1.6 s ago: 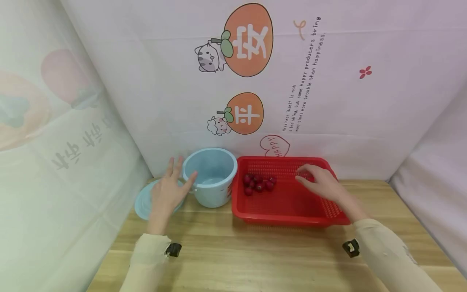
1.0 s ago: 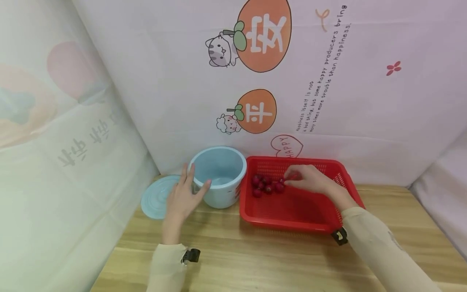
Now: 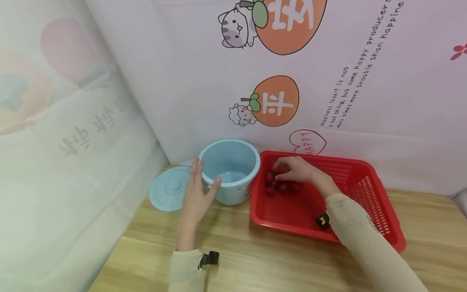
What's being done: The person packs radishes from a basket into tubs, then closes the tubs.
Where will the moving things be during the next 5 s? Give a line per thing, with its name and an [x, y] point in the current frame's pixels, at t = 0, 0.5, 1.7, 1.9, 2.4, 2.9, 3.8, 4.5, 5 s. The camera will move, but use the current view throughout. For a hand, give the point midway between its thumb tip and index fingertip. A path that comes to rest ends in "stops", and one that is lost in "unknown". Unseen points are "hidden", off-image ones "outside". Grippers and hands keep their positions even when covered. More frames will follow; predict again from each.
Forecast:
small dark red radish: hidden hidden [277, 162] [279, 153] [278, 141] [265, 144] [243, 147] [239, 150] [236, 155]
right hand: [279, 174] [281, 179] [278, 165] [279, 155] [283, 140] [269, 142] [246, 147] [241, 152] [238, 157]

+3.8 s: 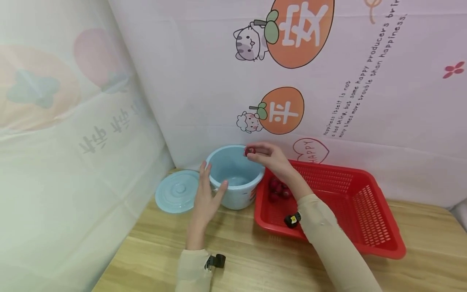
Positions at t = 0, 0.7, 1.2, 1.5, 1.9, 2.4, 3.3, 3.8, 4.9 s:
small dark red radish: [250, 152] [245, 155] [243, 159] [243, 163] [243, 166] [244, 169] hidden hidden hidden
right hand: [252, 152] [247, 156] [245, 161] [245, 166] [244, 170] [245, 174] [243, 172] [243, 172] [247, 165]

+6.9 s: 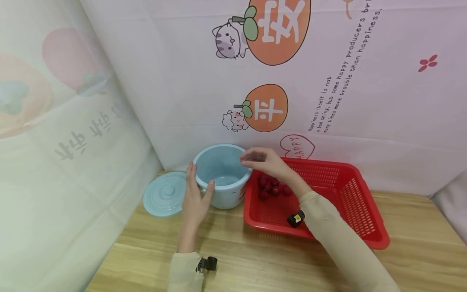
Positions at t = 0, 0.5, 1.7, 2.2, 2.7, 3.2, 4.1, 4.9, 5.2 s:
small red radish: hidden [291, 184] [291, 184] [291, 184] [292, 184] [293, 185] [293, 184] [280, 164] [277, 159]
right hand: [247, 161] [265, 160] [292, 183] [294, 185] [296, 187] [298, 189] [296, 188] [283, 166] [281, 159]

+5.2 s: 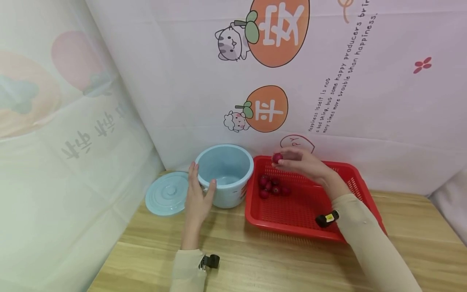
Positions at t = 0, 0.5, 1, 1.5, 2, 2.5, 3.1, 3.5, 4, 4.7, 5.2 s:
small red radish: [277, 158] [273, 151] [257, 152] [243, 153] [233, 157] [231, 160] [228, 164] [226, 167] [227, 168] [224, 171] [222, 177]
right hand: [281, 159] [277, 151] [262, 151] [248, 154] [239, 158] [238, 160] [234, 165] [232, 168] [231, 170] stops

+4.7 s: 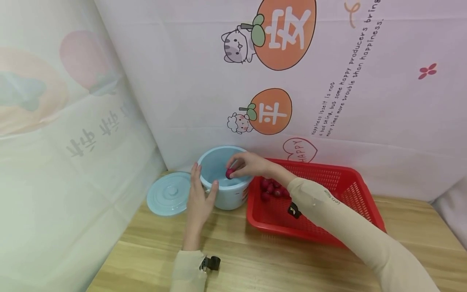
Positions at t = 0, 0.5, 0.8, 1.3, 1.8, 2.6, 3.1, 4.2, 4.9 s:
small red radish: [230, 173] [228, 179] [226, 183] stops
right hand: [234, 173] [232, 174] [232, 174] [234, 172] [235, 170] [240, 169] [266, 163] [292, 189] [290, 194]

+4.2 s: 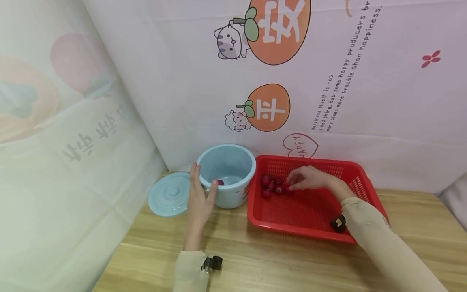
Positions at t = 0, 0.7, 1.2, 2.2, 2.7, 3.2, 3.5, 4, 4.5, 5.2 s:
round red radish: [287, 189] [288, 190] [288, 189] [284, 179] [282, 162] [273, 155] [264, 153] [254, 156] [245, 159] [241, 162]
right hand: [293, 186] [292, 192] [292, 192] [287, 181] [284, 165] [277, 157] [267, 155] [257, 157] [248, 160] [244, 166]

